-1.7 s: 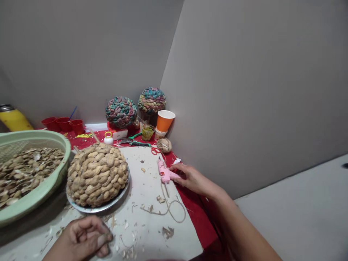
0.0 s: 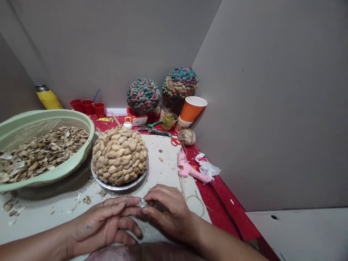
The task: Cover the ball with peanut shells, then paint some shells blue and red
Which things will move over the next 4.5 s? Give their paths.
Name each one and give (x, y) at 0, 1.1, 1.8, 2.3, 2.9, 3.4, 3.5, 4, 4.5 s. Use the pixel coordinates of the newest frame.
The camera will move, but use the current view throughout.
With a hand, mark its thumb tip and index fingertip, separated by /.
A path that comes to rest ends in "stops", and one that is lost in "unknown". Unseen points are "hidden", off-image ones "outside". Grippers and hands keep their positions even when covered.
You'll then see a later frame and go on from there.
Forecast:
left hand: (127, 204)/(141, 202) (122, 204)/(144, 198) (117, 209)/(140, 200) (118, 230)/(139, 197) (121, 250)/(138, 201) (124, 252)/(138, 207) (124, 258)/(138, 208) (121, 235)/(135, 216) (121, 217)/(125, 235)
right hand: (143, 210)/(145, 206) (146, 196)/(141, 195) (142, 198)/(137, 200) (144, 196)/(137, 199) (144, 193)/(142, 205) (141, 200)/(144, 211) (140, 202)/(145, 209) (136, 206)/(136, 201) (140, 201)/(133, 204)

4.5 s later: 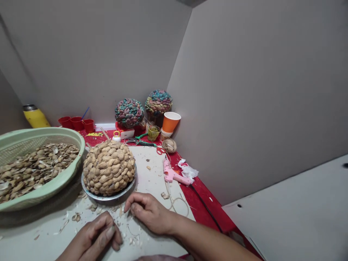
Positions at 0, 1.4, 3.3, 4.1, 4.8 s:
small red paint cup: (65, 123) (65, 123) hidden (101, 101) (159, 159)
left hand: (114, 225)/(118, 245) (60, 174)/(72, 189) unknown
right hand: (131, 209)/(125, 212) (171, 164)/(170, 176) (148, 167)/(146, 169) (146, 149)/(144, 138) (150, 169)/(157, 143)

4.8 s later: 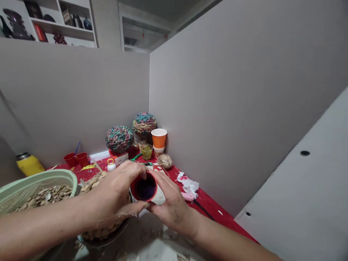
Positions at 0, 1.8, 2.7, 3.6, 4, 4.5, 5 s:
small red paint cup: (144, 187) (137, 176) stops
small red paint cup: (71, 160) hidden (72, 136) (141, 246) (150, 247) (153, 237) (153, 235)
blue paintbrush: (77, 149) hidden (75, 111) (172, 241) (179, 245) (165, 227) (161, 212)
right hand: (142, 198)/(142, 170) (135, 181)/(136, 170) (138, 180)/(140, 158) outside/(157, 227) (172, 257)/outside (157, 226)/(156, 234) (151, 218)/(155, 231)

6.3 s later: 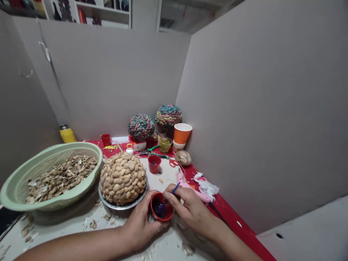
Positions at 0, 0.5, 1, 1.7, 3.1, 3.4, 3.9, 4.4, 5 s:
small red paint cup: (162, 207) (161, 202) (159, 203) (160, 205) (160, 202) (160, 200) (165, 188) (164, 186) (167, 183)
blue paintbrush: (172, 192) (163, 185) (164, 185) (166, 189) (167, 185) (169, 180) (172, 175) (178, 168) (178, 167)
left hand: (168, 222)/(166, 198) (166, 219)/(164, 193) (166, 216)/(164, 194) (166, 217)/(162, 195) (167, 215)/(162, 192) (166, 213)/(162, 192) (170, 197)/(167, 182) (170, 195)/(165, 177) (167, 193)/(165, 177)
right hand: (165, 190)/(167, 201) (157, 188)/(161, 191) (161, 187)/(162, 192) (162, 190)/(162, 196) (163, 187)/(164, 193) (164, 184)/(165, 189) (167, 172)/(173, 178) (175, 159)/(178, 167) (175, 160)/(178, 167)

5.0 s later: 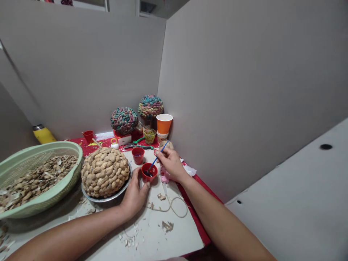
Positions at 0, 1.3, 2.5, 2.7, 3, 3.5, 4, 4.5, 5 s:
peanut shell covered ball: (105, 173) (108, 175) (101, 161) (97, 157) (103, 165) (109, 171) stops
blue paintbrush: (157, 157) (160, 156) (162, 154) (162, 153) (162, 154) (160, 153) (147, 163) (144, 162) (144, 169)
left hand: (148, 182)/(147, 168) (106, 199)/(90, 169) (95, 166)/(68, 136) (90, 164)/(61, 135) (99, 174)/(70, 145) (107, 183)/(91, 156) (106, 185)/(91, 158) stops
right hand: (154, 151)/(157, 157) (157, 148)/(159, 155) (158, 146)/(161, 152) (158, 147)/(160, 153) (157, 147)/(160, 153) (161, 148)/(164, 151) (148, 160)/(147, 163) (145, 160)/(143, 162) (144, 166)/(142, 168)

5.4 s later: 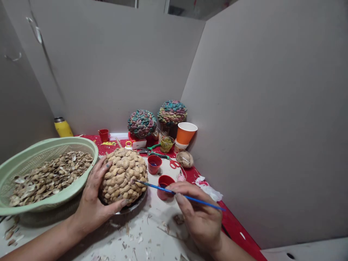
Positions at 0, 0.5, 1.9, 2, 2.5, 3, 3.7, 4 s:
blue paintbrush: (177, 194) (169, 211) (179, 180) (179, 179) (188, 173) (189, 166) (167, 180) (171, 184)
right hand: (176, 194)/(173, 192) (176, 218)/(164, 214) (177, 180)/(176, 186) (175, 180)/(174, 187) (183, 170)/(184, 176) (191, 162)/(191, 165) (169, 177)/(165, 179) (171, 181)/(167, 183)

